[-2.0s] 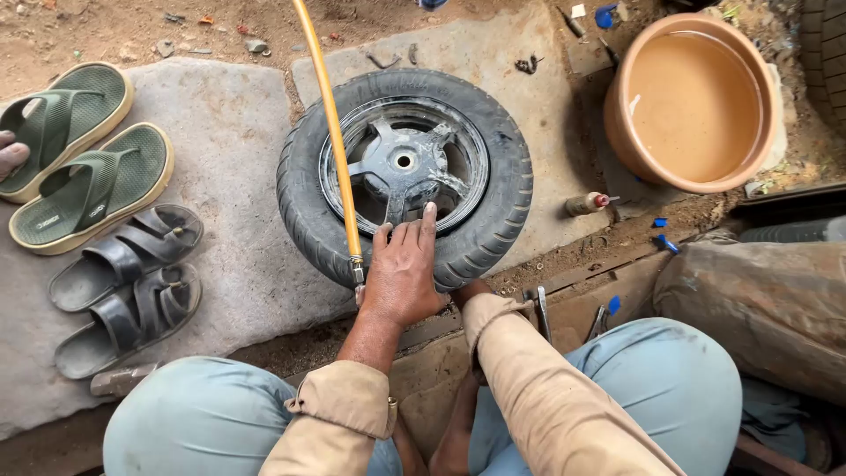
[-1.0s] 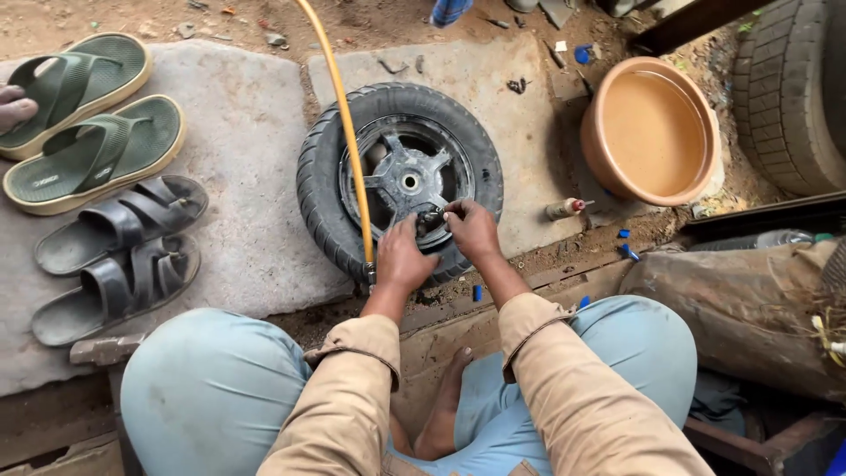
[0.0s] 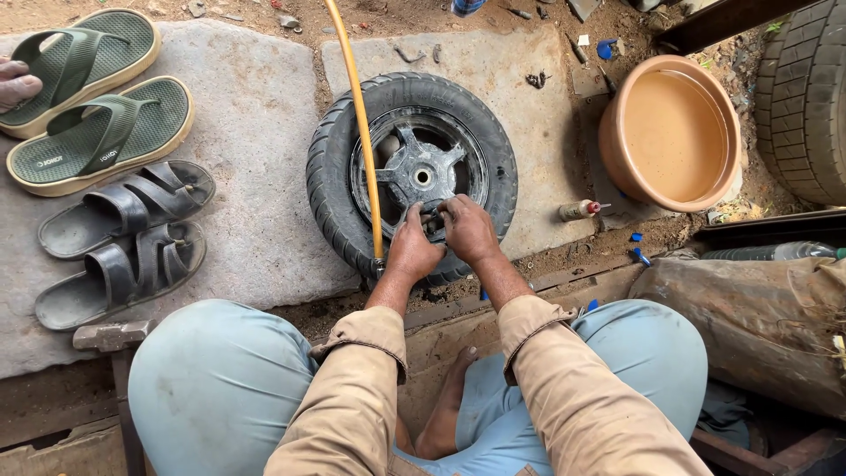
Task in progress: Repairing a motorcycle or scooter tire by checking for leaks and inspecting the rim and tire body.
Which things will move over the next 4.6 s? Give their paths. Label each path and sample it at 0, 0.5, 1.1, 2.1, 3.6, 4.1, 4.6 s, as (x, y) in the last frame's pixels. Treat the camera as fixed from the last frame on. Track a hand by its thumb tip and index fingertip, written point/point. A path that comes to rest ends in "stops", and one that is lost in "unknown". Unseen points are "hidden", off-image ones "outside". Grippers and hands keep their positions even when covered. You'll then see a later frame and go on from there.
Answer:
yellow air hose with nozzle: (362, 127) (362, 127) (362, 127) (362, 127) (378, 85) (438, 107) (501, 119)
left hand: (439, 247)/(417, 201) (433, 245)/(418, 204) (431, 244)/(417, 205) (429, 243)/(416, 203) (428, 187)/(421, 179) (471, 198)/(463, 175) (423, 220)/(419, 230)

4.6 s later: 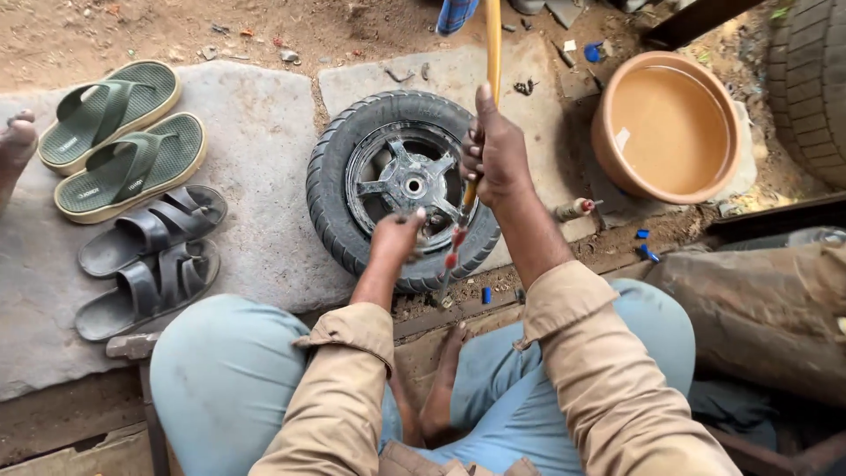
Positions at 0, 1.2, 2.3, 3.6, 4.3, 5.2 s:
yellow air hose with nozzle: (489, 112) (454, 96) (463, 100) (452, 120) stops
left hand: (425, 213)/(423, 225) (433, 212)/(437, 229) (440, 211)/(441, 232) (440, 208)/(441, 233) (440, 207)/(441, 232) (435, 210)/(432, 232)
right hand: (485, 89)/(482, 133) (435, 45)/(450, 88) (436, 63)/(454, 103) (414, 122)/(436, 145) stops

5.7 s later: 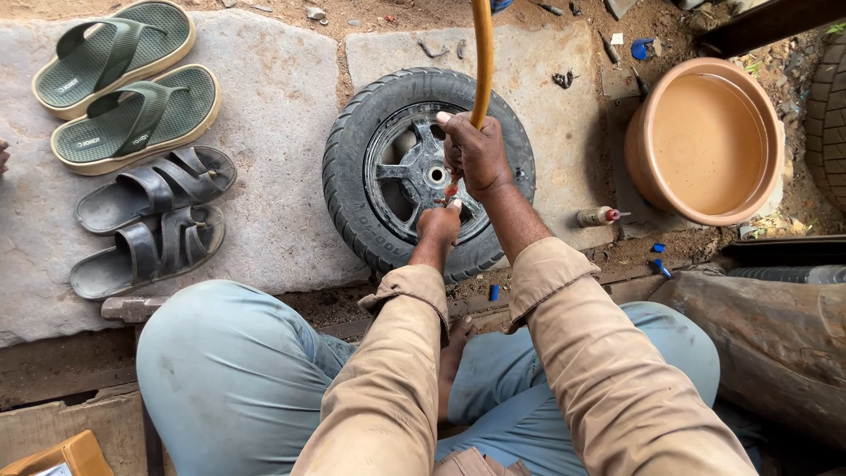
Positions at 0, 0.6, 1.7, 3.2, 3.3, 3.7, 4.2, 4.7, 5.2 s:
right hand: (444, 115)/(459, 140) (439, 117)/(454, 141) (438, 117)/(454, 143) (438, 120)/(455, 147) (438, 121)/(455, 148) (437, 123)/(451, 153) stops

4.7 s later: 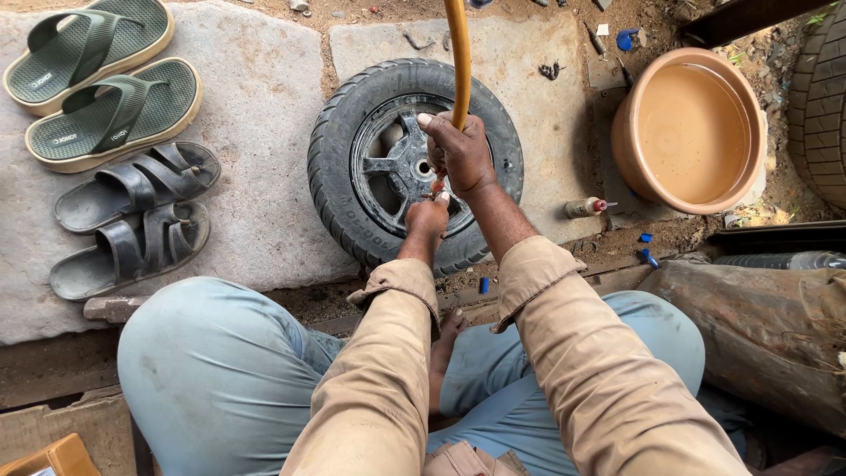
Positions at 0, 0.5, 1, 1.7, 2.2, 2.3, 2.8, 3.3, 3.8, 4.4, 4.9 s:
scooter wheel with black tire: (415, 167) (415, 167) (415, 174) (426, 117) outside (447, 1) (433, 18) (428, 169) (405, 164) stops
yellow air hose with nozzle: (460, 108) (455, 97) (204, 92) (39, 208) outside outside outside outside (434, 78) (420, 117) (412, 98)
left hand: (443, 196)/(436, 215) (457, 199)/(449, 222) (317, 199)/(334, 229) (270, 136)/(296, 135) (202, 17)/(250, 40) (210, 47)/(253, 75) (242, 67)/(276, 100) (342, 128)/(329, 145) (429, 188)/(410, 204) (417, 196)/(414, 207) (402, 205)/(397, 216)
right hand: (425, 116)/(439, 145) (421, 113)/(434, 142) (490, 177)/(498, 182) (520, 162)/(543, 155) outside outside (525, 63)/(578, 14) (501, 207)/(511, 205) (516, 253)/(513, 247) (569, 380)/(577, 395) (564, 366)/(593, 380)

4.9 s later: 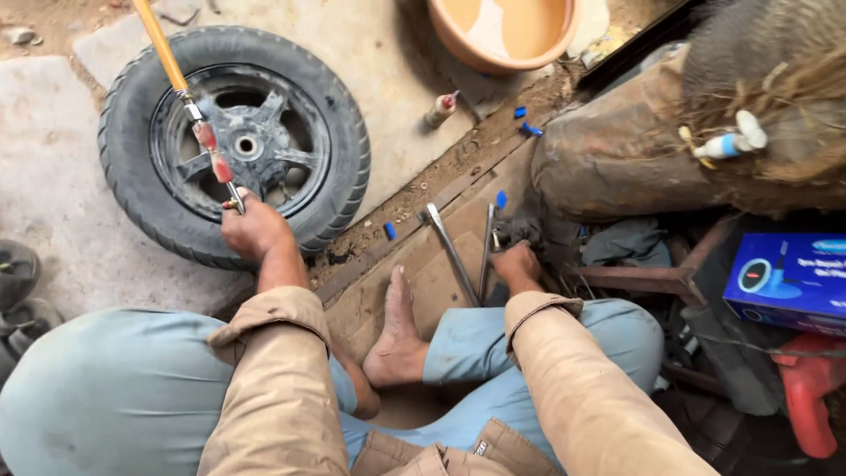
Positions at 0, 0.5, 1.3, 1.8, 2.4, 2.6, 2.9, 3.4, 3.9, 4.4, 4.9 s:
yellow air hose with nozzle: (178, 82) (215, 99) (224, 105) (231, 111) (217, 108) (222, 107) (234, 105) (227, 89) (181, 55) (204, 69) (196, 80)
round dial pressure gauge: (510, 241) (461, 208) (306, 196) (321, 180) (310, 174) (318, 173) (326, 143) (265, 154) stops
left hand: (238, 183)/(247, 197) (260, 203)/(254, 214) (275, 177)/(293, 194) (283, 173)/(301, 191) (272, 173)/(272, 189) (276, 169)/(267, 181) (280, 188)/(249, 197) (298, 204)/(283, 194) (278, 195)/(266, 195) (287, 184)/(294, 194) (283, 170)/(303, 189)
right hand: (490, 250)/(521, 247) (443, 215)/(461, 202) (311, 210)/(299, 180) (325, 196)/(318, 163) (314, 188)/(308, 163) (328, 174)/(327, 156) (337, 146)/(340, 140) (282, 106)/(291, 121) (124, 72)/(160, 86) (138, 77)/(162, 89) (131, 100)/(163, 111)

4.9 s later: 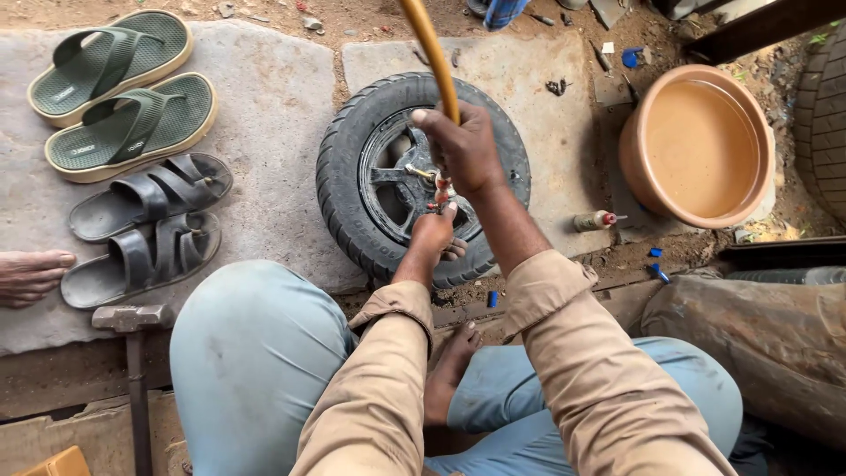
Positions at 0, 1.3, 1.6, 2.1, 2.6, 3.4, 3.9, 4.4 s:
yellow air hose with nozzle: (449, 106) (505, 109) (499, 111) (495, 109) (512, 107) (498, 111) (496, 113) (424, 129)
left hand: (452, 201)/(453, 223) (454, 208)/(455, 228) (455, 205)/(455, 226) (456, 207)/(454, 227) (451, 206)/(449, 227) (449, 207)/(443, 224) (449, 203)/(440, 222) (423, 204)/(412, 231)
right hand: (418, 114)/(434, 133) (469, 124)/(493, 146) (464, 126)/(490, 146) (459, 122)/(485, 141) (477, 118)/(497, 140) (461, 127)/(484, 147) (459, 128)/(483, 149) (454, 113)/(437, 120)

